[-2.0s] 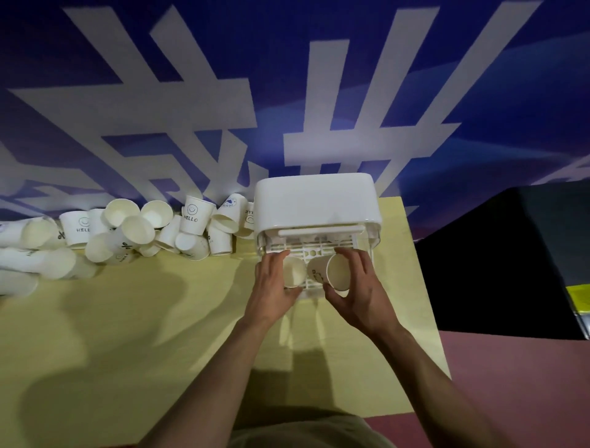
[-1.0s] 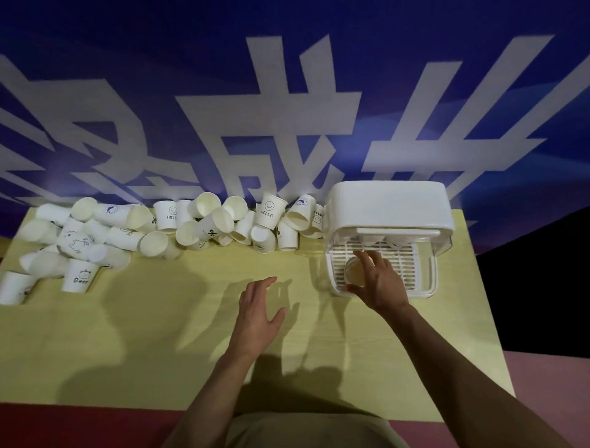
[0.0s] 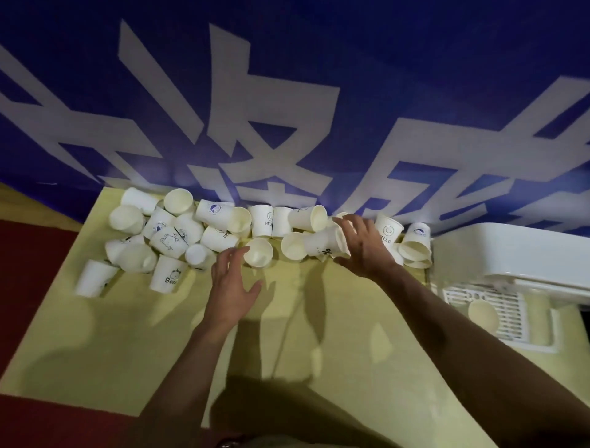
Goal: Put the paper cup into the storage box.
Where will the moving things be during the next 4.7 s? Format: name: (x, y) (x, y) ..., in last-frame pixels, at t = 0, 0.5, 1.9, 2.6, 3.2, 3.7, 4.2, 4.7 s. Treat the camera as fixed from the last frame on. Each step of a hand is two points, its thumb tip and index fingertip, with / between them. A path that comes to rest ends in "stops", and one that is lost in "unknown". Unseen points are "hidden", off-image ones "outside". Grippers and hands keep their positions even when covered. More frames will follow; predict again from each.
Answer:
white paper cup: (258, 252) (261, 252) (537, 332) (500, 323) (504, 324) hidden hidden hidden
white paper cup with dark print: (326, 243) (331, 244) outside (581, 345) (508, 320) (481, 319) stops
left hand: (260, 284)/(246, 250) (271, 274)/(258, 236) (538, 352)/(544, 308) (505, 340)/(489, 300) (471, 357)/(460, 322) (437, 375)/(427, 338) (295, 340)/(278, 311) (179, 299)/(154, 281)
right hand: (335, 266)/(340, 222) (331, 263)/(341, 231) outside outside (514, 340)/(523, 305) (482, 338)/(489, 306) (369, 341)/(363, 308) (269, 307)/(269, 275)

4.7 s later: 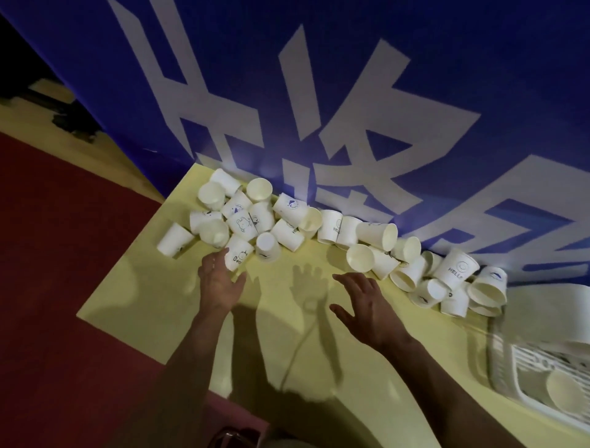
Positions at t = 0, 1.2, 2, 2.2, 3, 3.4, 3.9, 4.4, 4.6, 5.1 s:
paper cup with bear print: (237, 252) (244, 273) (302, 283) (356, 302) outside (584, 395) (570, 394) hidden hidden hidden
paper cup with HELLO smiley: (289, 235) (280, 235) (363, 267) (420, 298) outside outside outside outside (582, 398) (576, 393)
left hand: (244, 279)/(226, 256) (252, 284)/(226, 252) (311, 303)/(296, 263) (370, 325)/(352, 283) outside outside outside/(565, 368) (588, 443)/(563, 397) (566, 444)/(548, 401) (473, 360)/(454, 321)
right hand: (332, 309)/(337, 278) (283, 242)/(281, 219) (350, 289)/(371, 263) (406, 317)/(432, 299) outside outside outside outside (572, 413)/(574, 372) (572, 416)/(586, 385)

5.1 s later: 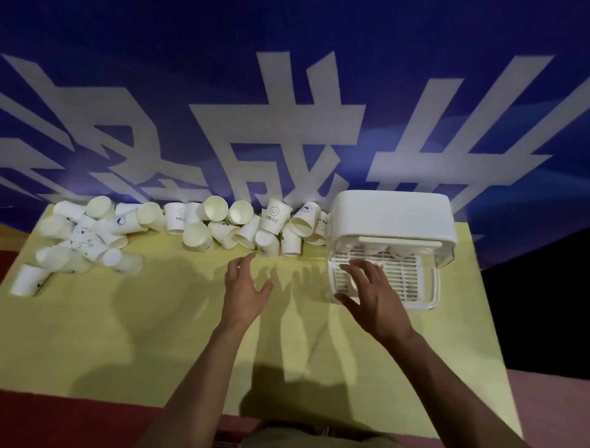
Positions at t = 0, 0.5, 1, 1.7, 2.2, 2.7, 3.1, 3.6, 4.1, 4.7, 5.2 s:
paper cup with blue logo: (267, 243) (268, 240) (244, 262) (210, 292) (224, 283) (299, 272) (376, 280) (371, 283) (373, 284) hidden hidden
paper cup with HELLO smiley: (276, 216) (276, 216) (276, 216) (261, 249) (273, 263) (352, 299) (435, 330) (451, 325) (405, 287) (372, 279) (367, 277)
left hand: (272, 282)/(254, 257) (275, 248)/(259, 227) (240, 280)/(232, 250) (206, 304)/(201, 277) (223, 299)/(222, 264) (306, 292)/(295, 249) (378, 297)/(379, 259) (380, 298)/(367, 264) (364, 314)/(353, 281) (327, 333)/(321, 306) (309, 334)/(305, 306)
right hand: (339, 296)/(345, 268) (314, 291)/(318, 275) (279, 258)/(288, 233) (247, 259)/(256, 224) (262, 275)/(268, 247) (345, 316)/(357, 280) (434, 347)/(448, 310) (451, 342)/(466, 304) (408, 301)/(416, 265) (369, 295)/(370, 262) (360, 294)/(363, 261)

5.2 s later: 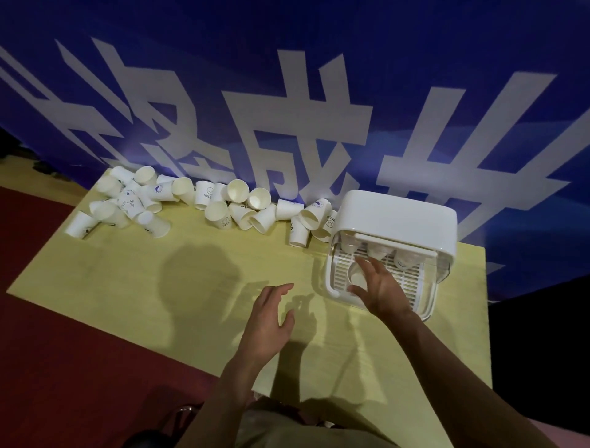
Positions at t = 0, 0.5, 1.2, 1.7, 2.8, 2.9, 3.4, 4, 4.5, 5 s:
white paper cup: (111, 213) (111, 213) (111, 213) (111, 213) (99, 235) (100, 240) (110, 249) (126, 240) (190, 236) (287, 260)
white paper cup with small print: (153, 224) (153, 224) (153, 224) (153, 224) (150, 224) (154, 226) (173, 239) (175, 234) (234, 251) (340, 289)
left hand: (290, 312)/(292, 285) (233, 277)/(237, 252) (85, 242)/(82, 225) (84, 228)/(71, 209) (94, 235)/(95, 225) (97, 240)/(94, 227) (108, 253)/(102, 236) (122, 244)/(119, 223) (187, 244)/(187, 216) (289, 270)/(287, 237)
right hand: (349, 289)/(360, 260) (291, 261)/(306, 246) (134, 231)/(145, 219) (133, 236)/(141, 221) (139, 224)/(134, 209) (143, 225)/(141, 213) (157, 244)/(163, 222) (153, 232)/(164, 241) (218, 257)/(228, 226) (323, 290)/(336, 273)

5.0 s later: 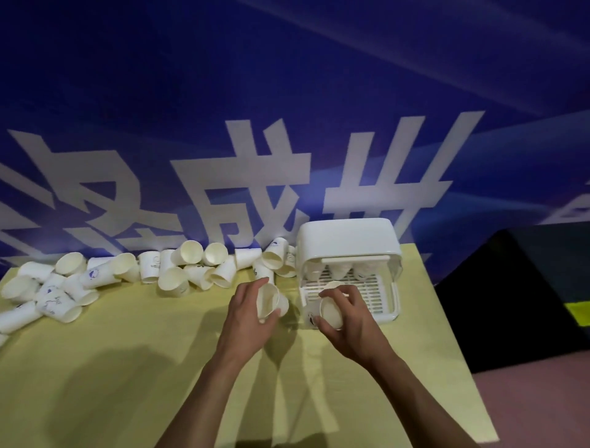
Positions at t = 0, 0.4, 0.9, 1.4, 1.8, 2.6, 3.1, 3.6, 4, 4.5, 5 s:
white paper cup: (271, 302) (323, 285) (346, 287) (342, 291) (339, 295) hidden hidden hidden hidden hidden hidden
white paper cup with small print: (327, 312) (374, 311) (391, 299) (381, 301) (361, 290) (332, 296) (338, 297) stops
left hand: (278, 310)/(266, 279) (329, 297)/(318, 266) (353, 296)/(346, 271) (349, 305)/(337, 276) (351, 309)/(335, 274) (294, 332)/(278, 304) (234, 341)/(218, 315) (43, 363)/(21, 346) outside outside outside
right hand: (316, 317)/(322, 297) (373, 318)/(377, 297) (392, 302)/(394, 284) (383, 303)/(384, 284) (367, 296)/(366, 274) (324, 307)/(325, 283) (272, 317)/(274, 296) (113, 338)/(120, 310) (58, 334)/(61, 307) (35, 326)/(35, 299) (53, 306)/(41, 290)

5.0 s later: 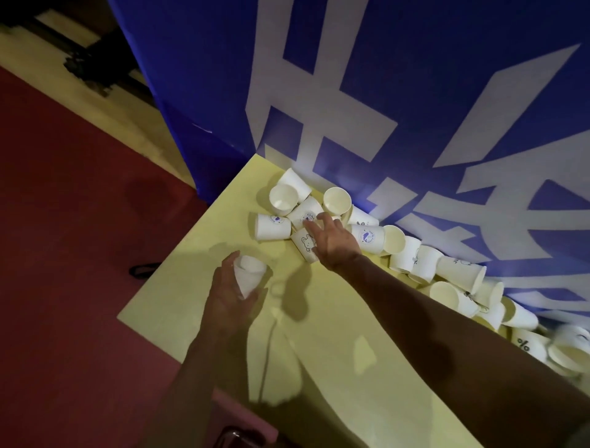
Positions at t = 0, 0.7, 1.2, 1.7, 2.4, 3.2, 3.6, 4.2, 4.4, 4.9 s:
plain white paper cup: (249, 274) (327, 305) (543, 428) outside outside outside hidden hidden hidden hidden
paper cup with cartoon drawing: (307, 244) (381, 297) outside outside outside outside outside outside outside outside
left hand: (262, 290)/(237, 254) (342, 329)/(328, 292) outside/(558, 401) outside outside outside outside outside outside outside
right hand: (316, 247)/(308, 219) (380, 314)/(392, 314) outside outside outside outside outside outside outside outside

